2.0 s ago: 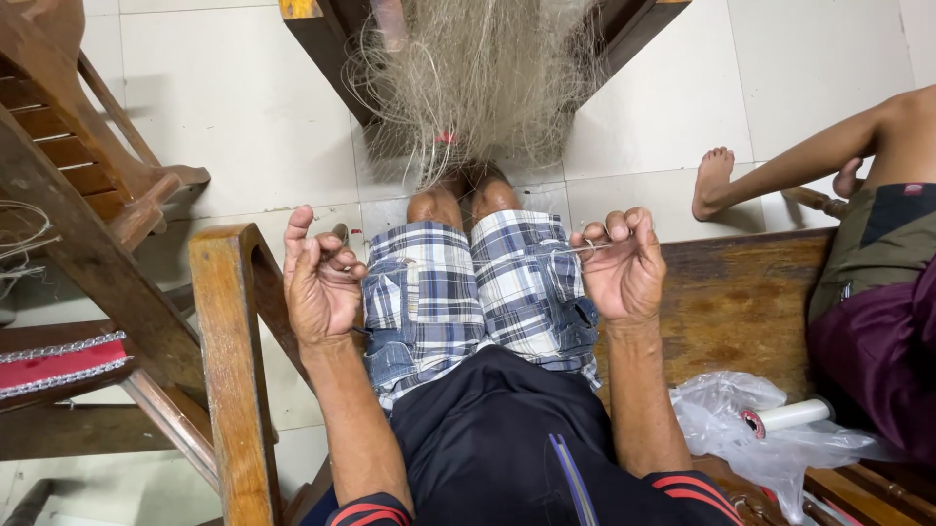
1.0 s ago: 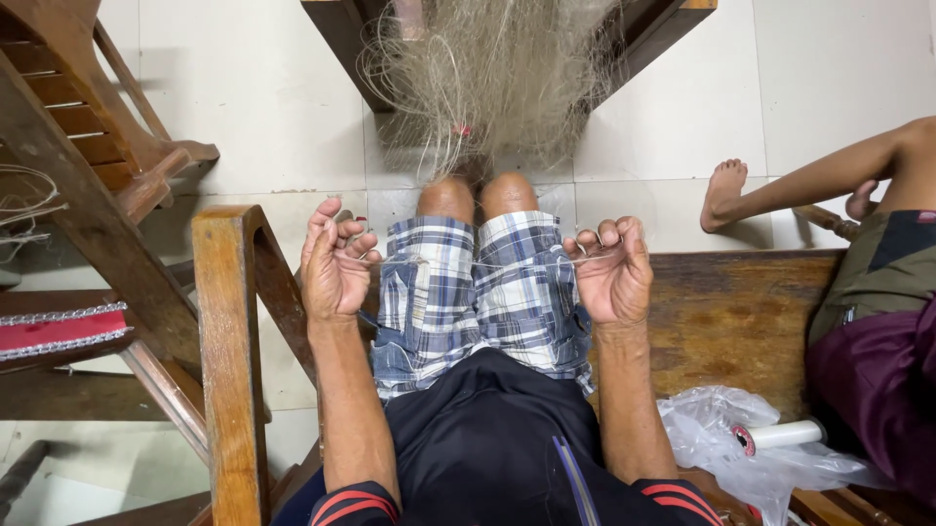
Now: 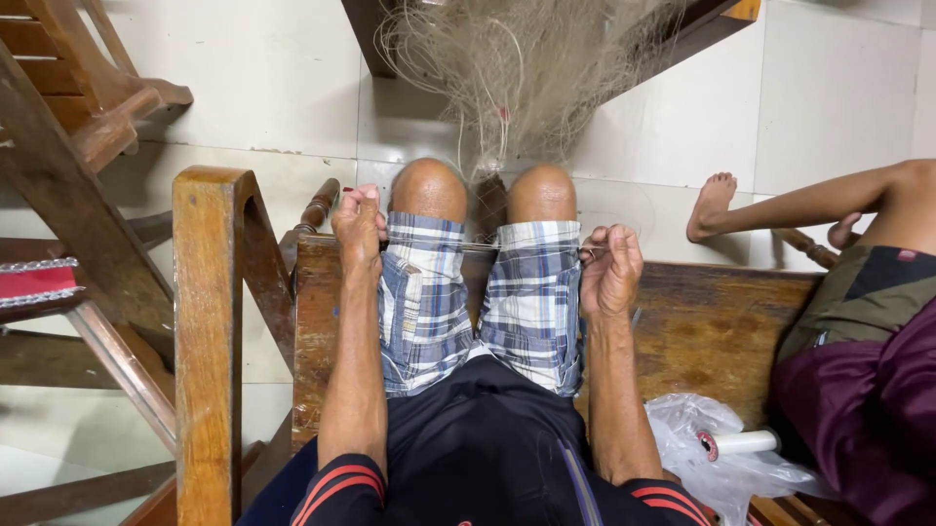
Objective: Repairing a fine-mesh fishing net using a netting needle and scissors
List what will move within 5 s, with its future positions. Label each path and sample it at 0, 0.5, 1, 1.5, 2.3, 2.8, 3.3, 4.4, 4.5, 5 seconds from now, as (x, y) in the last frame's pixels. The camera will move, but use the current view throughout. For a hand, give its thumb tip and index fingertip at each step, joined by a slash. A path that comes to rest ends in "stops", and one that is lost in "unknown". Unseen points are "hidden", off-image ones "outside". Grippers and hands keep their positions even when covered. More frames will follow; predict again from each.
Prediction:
purple netting needle: (581, 487) (581, 487) (581, 487) (581, 487) (581, 487) (581, 487) (581, 487) (456, 246) (424, 225) (390, 158)
left hand: (370, 188)/(372, 186) (373, 195)/(370, 184) (367, 203)/(363, 190) (368, 211)/(368, 193) (361, 192)/(363, 180) (332, 181)/(331, 177) (328, 217)/(321, 198) (409, 221)/(449, 215) (381, 196)/(419, 187) (345, 116)/(399, 117)
right hand: (619, 226)/(614, 230) (635, 236)/(630, 244) (626, 235)/(619, 247) (600, 227)/(618, 220) (627, 216)/(618, 205) (644, 227)/(651, 208) (631, 408)/(659, 345) (506, 282)/(490, 285) (514, 273)/(499, 278) (556, 234)/(540, 238)

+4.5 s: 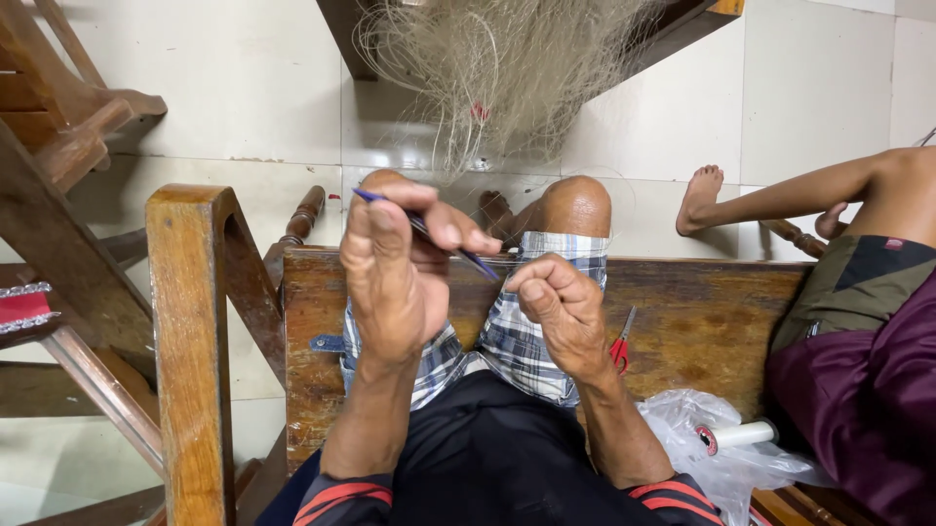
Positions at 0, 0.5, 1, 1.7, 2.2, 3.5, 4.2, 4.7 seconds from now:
purple netting needle: (427, 234) (389, 165) (407, 188) (411, 165) (391, 174) (402, 173) (428, 197) (431, 198)
left hand: (390, 211)/(430, 199) (347, 125)/(404, 124) (375, 151)/(429, 165) (421, 156)/(455, 170) (368, 130)/(421, 159) (365, 124)/(421, 138) (401, 148)/(452, 165) (403, 149)/(456, 167)
right hand: (528, 283)/(510, 287) (568, 239)/(550, 243) (483, 284)/(505, 205) (546, 239)/(535, 236) (558, 231)/(563, 231) (572, 240)/(572, 240) (478, 259)/(479, 257) (458, 298)/(479, 242)

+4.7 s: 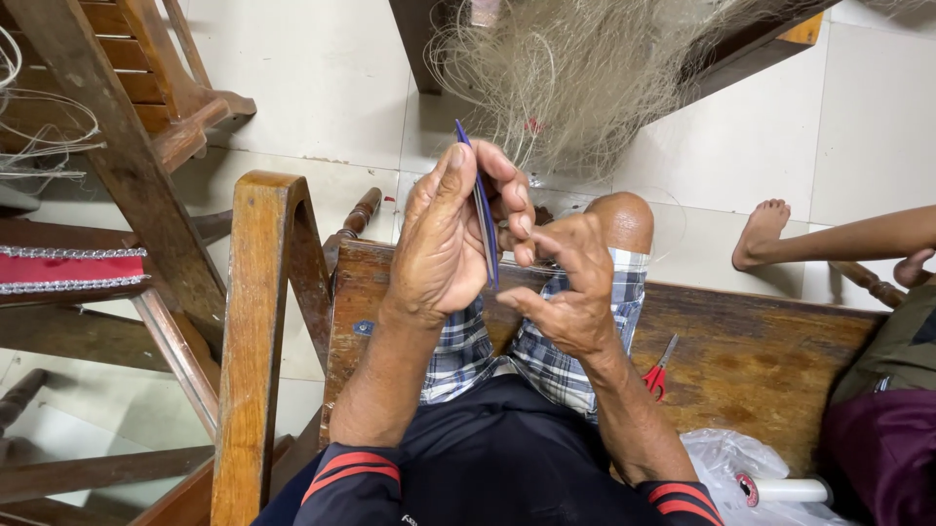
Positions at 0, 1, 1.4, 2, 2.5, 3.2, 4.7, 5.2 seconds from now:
purple netting needle: (481, 203) (476, 205) (468, 214) (519, 255) (387, 191) (529, 275) (461, 253) (516, 274)
left hand: (462, 148)/(509, 168) (452, 148)/(501, 167) (453, 160)/(498, 178) (512, 261)/(539, 230) (376, 181)/(394, 173) (567, 292)/(566, 281) (487, 239)/(499, 219) (541, 268)/(547, 258)
right hand: (498, 293)/(522, 243) (507, 266)/(512, 268) (549, 254)/(548, 254) (625, 186)/(626, 198) (607, 266)/(606, 274) (571, 290)/(575, 293) (565, 273)/(573, 278) (544, 268)/(553, 270)

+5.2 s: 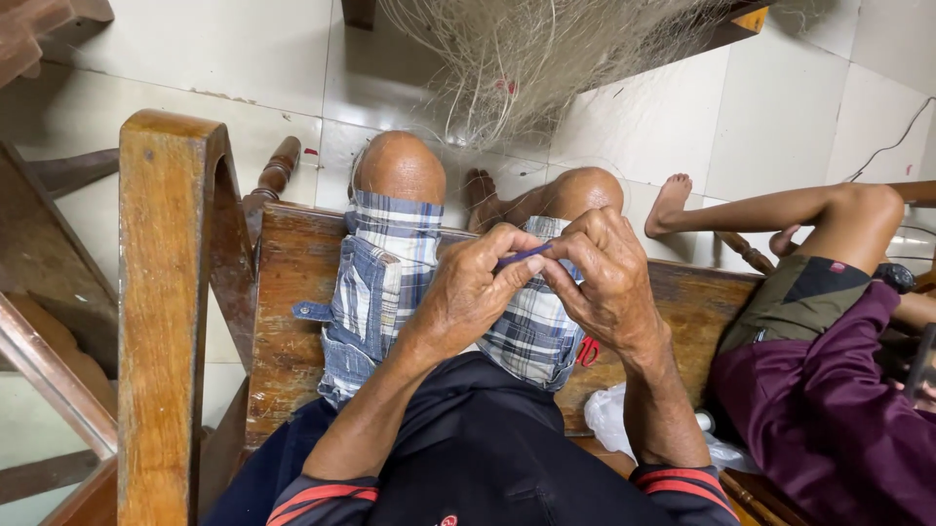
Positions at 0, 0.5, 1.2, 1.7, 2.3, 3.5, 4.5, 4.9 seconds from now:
purple netting needle: (507, 260) (491, 221) (485, 222) (527, 262) (511, 247) (474, 240) (487, 228) (493, 218)
fine-mesh fishing net: (468, 234) (468, 234) (468, 234) (468, 234) (468, 234) (515, 253) (538, 238) (540, 238)
left hand: (537, 254)/(542, 243) (528, 225)/(526, 226) (525, 223)/(524, 216) (551, 259)/(563, 229) (544, 247)/(541, 248) (509, 239)/(505, 242) (525, 226)/(518, 237) (531, 215)/(522, 226)
right hand: (538, 254)/(547, 255) (563, 241)/(564, 245) (569, 243)/(566, 257) (558, 266)/(564, 274) (588, 256)/(588, 266) (540, 183)/(531, 171) (623, 132)/(589, 107) (633, 130)/(579, 95)

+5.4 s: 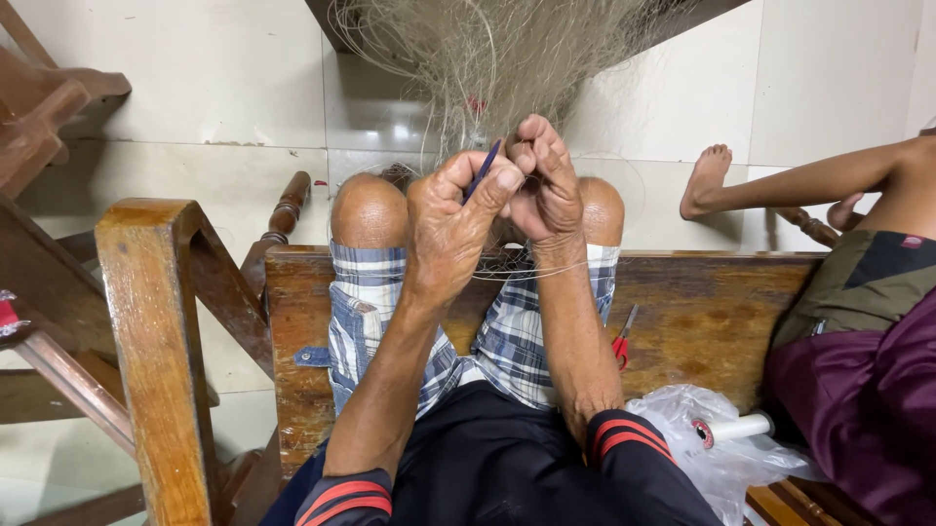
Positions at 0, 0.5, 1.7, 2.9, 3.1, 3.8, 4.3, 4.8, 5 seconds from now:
purple netting needle: (477, 178) (487, 169) (497, 165) (494, 172) (486, 178) (470, 175) (447, 125) (514, 133) (506, 124)
left hand: (513, 170)/(517, 178) (523, 153)/(527, 160) (531, 146)/(530, 153) (534, 155)/(531, 158) (525, 163)/(524, 155) (507, 166)/(510, 155) (437, 133)/(450, 125) (494, 131)/(514, 112) (526, 104)/(533, 118)
right hand: (540, 142)/(525, 128) (551, 145)/(526, 140) (538, 160)/(529, 153) (537, 150)/(531, 156) (539, 148)/(536, 158) (546, 146)/(540, 156) (549, 155)/(547, 164) (558, 160)/(554, 169) (563, 160)/(563, 171)

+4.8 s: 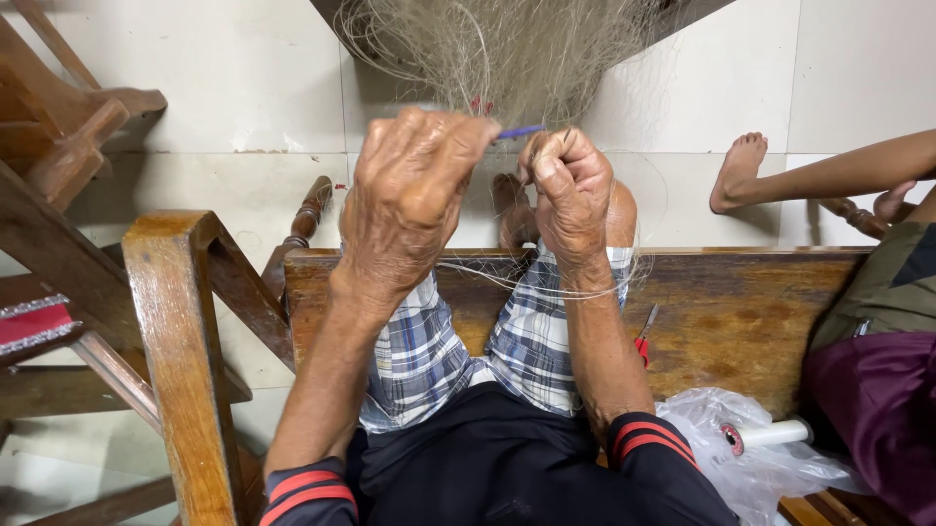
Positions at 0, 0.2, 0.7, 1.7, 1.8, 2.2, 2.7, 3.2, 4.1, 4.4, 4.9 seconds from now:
purple netting needle: (490, 136) (475, 128) (484, 105) (503, 91) (500, 93) (495, 113) (520, 159) (544, 186) (576, 201) (571, 204) (610, 354)
fine-mesh fishing net: (505, 272) (506, 270) (505, 275) (498, 273) (498, 273) (500, 270) (499, 267) (507, 266) (528, 276) (567, 295) (486, 266)
left hand: (471, 135)/(486, 116) (495, 108)/(501, 122) (526, 97)/(523, 122) (537, 117)/(522, 137) (536, 130)/(527, 139) (525, 125)/(514, 139) (509, 158)/(516, 139) (541, 162)/(538, 150) (560, 175)/(565, 175) (567, 182)/(586, 189) (621, 354)/(634, 350)
right hand: (541, 160)/(542, 169) (548, 160)/(552, 171) (544, 169)/(555, 178) (546, 174)/(555, 182) (546, 174)/(553, 181) (546, 177)/(553, 186) (558, 185)/(557, 190) (561, 181)/(556, 183) (554, 184)/(551, 175) (552, 184)/(551, 174) (552, 178)/(555, 188)

